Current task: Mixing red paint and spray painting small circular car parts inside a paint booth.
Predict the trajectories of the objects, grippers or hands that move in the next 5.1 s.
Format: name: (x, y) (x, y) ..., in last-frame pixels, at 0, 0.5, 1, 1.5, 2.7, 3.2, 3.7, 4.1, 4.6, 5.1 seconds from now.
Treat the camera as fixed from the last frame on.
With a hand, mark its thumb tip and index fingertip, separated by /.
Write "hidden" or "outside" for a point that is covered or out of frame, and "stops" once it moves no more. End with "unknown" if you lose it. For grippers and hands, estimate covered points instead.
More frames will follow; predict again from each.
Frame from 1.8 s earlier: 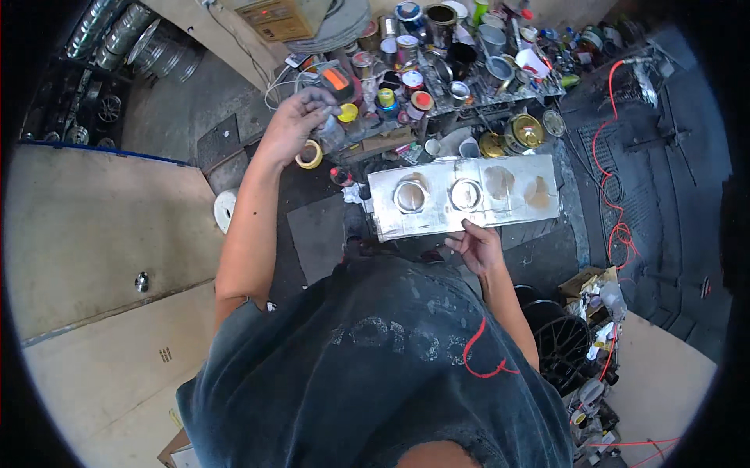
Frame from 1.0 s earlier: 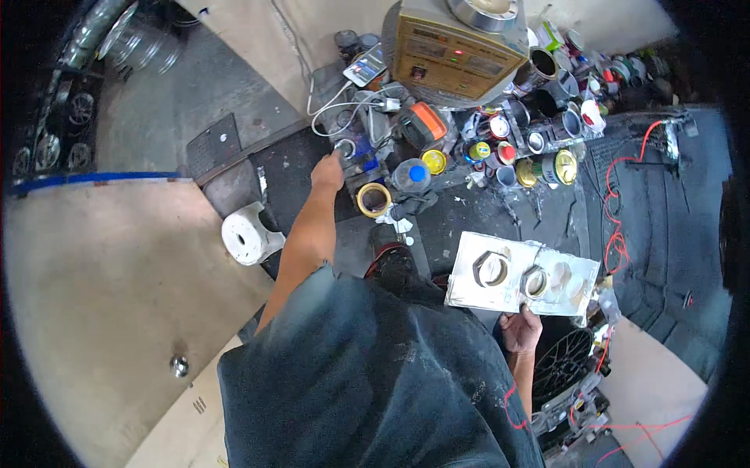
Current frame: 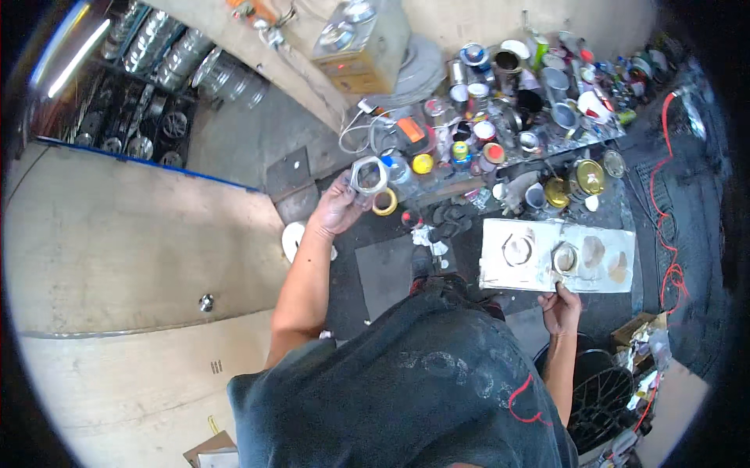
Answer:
silver-painted cardboard sheet: (557, 256) (609, 320) (653, 334) (708, 291) hidden hidden hidden hidden hidden hidden
large metal hex nut: (517, 249) (574, 311) (646, 309) hidden hidden hidden hidden hidden hidden hidden
large metal hex nut: (565, 257) (610, 322) (659, 334) hidden hidden hidden hidden hidden hidden hidden
large metal hex nut: (369, 175) (638, 309) (654, 340) (705, 299) hidden hidden hidden hidden hidden hidden
left hand: (352, 189)/(365, 176) (616, 308)/(625, 306) (671, 315)/(679, 310) (696, 283)/(703, 280) unknown
right hand: (561, 283)/(556, 272) (585, 329)/(586, 311) (628, 340)/(630, 325) (687, 300)/(685, 291) unknown

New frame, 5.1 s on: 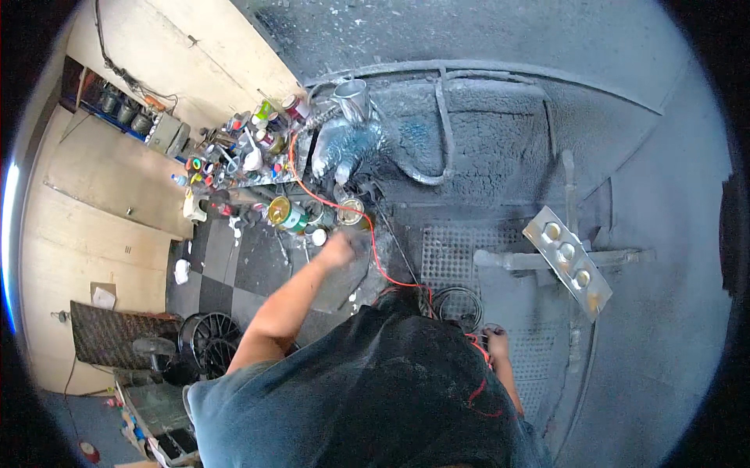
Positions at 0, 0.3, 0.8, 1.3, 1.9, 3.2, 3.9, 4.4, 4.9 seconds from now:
spray gun with metal cup: (340, 108) (341, 106) (359, 111) (429, 217) (549, 366) (541, 344) (549, 321) (565, 379) (555, 359)
red air hose: (387, 277) (387, 277) (381, 264) (464, 346) (470, 347) (457, 307) (444, 323) (460, 359) (460, 349)
left hand: (355, 252)/(356, 248) (314, 137)/(310, 133) (315, 135)/(312, 125) (355, 232)/(359, 218) (437, 390)/(465, 374) (454, 361)/(466, 360) (468, 259)/(466, 258) (467, 255)/(466, 256) (468, 265)/(468, 262)
right hand: (485, 328)/(484, 327) (487, 325)/(487, 324) (401, 282)/(407, 281) (376, 236)/(409, 229) (516, 357)/(532, 356) (505, 345)/(524, 337) (515, 324)/(526, 320) (539, 373)/(551, 373) (522, 359)/(536, 355)

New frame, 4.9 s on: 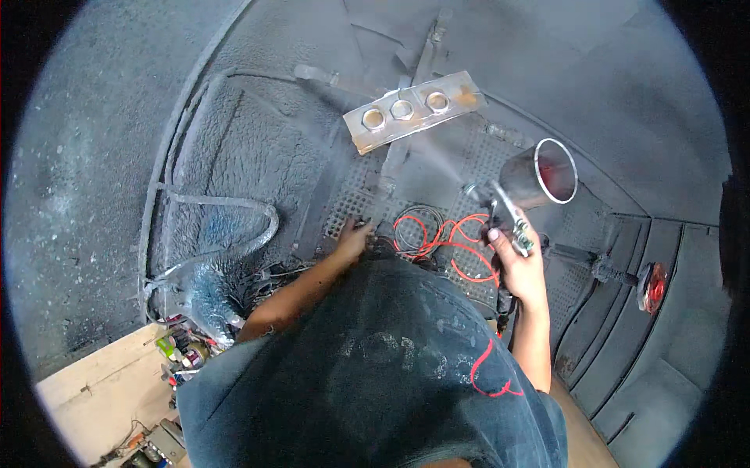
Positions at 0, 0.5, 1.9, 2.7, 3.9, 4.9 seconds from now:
silver-painted cardboard sheet: (414, 111) (415, 110) (419, 102) (424, 101) (483, 121) (458, 116)
large metal hex nut: (373, 118) (393, 136) (451, 123) (456, 101) (457, 130) (415, 134)
large metal hex nut: (402, 110) (410, 114) (428, 105) (434, 98) (477, 118) (442, 119)
large metal hex nut: (437, 102) (431, 89) (403, 84) (411, 95) (531, 122) (524, 128)
spray gun with metal cup: (513, 199) (545, 185) (537, 224) (543, 223) (534, 265) (522, 287)
cross-shaped rotating paint stand: (411, 108) (414, 109) (415, 104) (419, 105) (460, 117) (430, 109)
red air hose: (457, 243) (465, 239) (469, 257) (480, 254) (512, 250) (505, 235)
left hand: (370, 224)/(368, 221) (386, 230)/(386, 225) (412, 229)/(414, 222) (306, 187)/(314, 185) (409, 210)/(404, 207) (428, 148)/(416, 139)
right hand: (493, 232)/(497, 209) (520, 214)/(527, 197) (514, 252)/(519, 230) (516, 245)/(526, 221) (520, 284)/(532, 262) (502, 308)/(517, 286)

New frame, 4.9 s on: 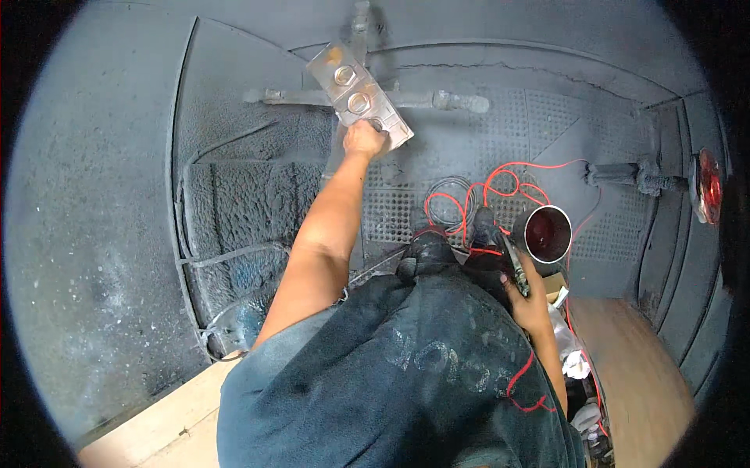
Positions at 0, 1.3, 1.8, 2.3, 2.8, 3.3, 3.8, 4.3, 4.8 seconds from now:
large metal hex nut: (374, 124) (361, 129) (350, 138) (385, 151) (393, 156) (400, 156) (404, 157) (413, 162) (410, 162)
spray gun with metal cup: (525, 248) (507, 197) (460, 119) (439, 92) (446, 97) (452, 100) (454, 100) (459, 105) (461, 109)
red air hose: (484, 193) (450, 225) (451, 236) (448, 243) stops
left hand: (384, 134)/(372, 130) (344, 133)/(353, 134) (324, 143)/(337, 142) (364, 157)/(375, 152) (376, 161)/(385, 157) (383, 161)/(391, 158) (387, 160)/(397, 158) (390, 160)/(403, 167) (386, 165)/(397, 164)
right hand: (505, 279)/(518, 248) (494, 236)/(501, 201) (443, 181)/(455, 127) (408, 160)/(432, 101) (414, 166)/(434, 109) (420, 167)/(439, 111) (422, 153)/(445, 108) (424, 157)/(447, 118) (427, 149)/(451, 115)

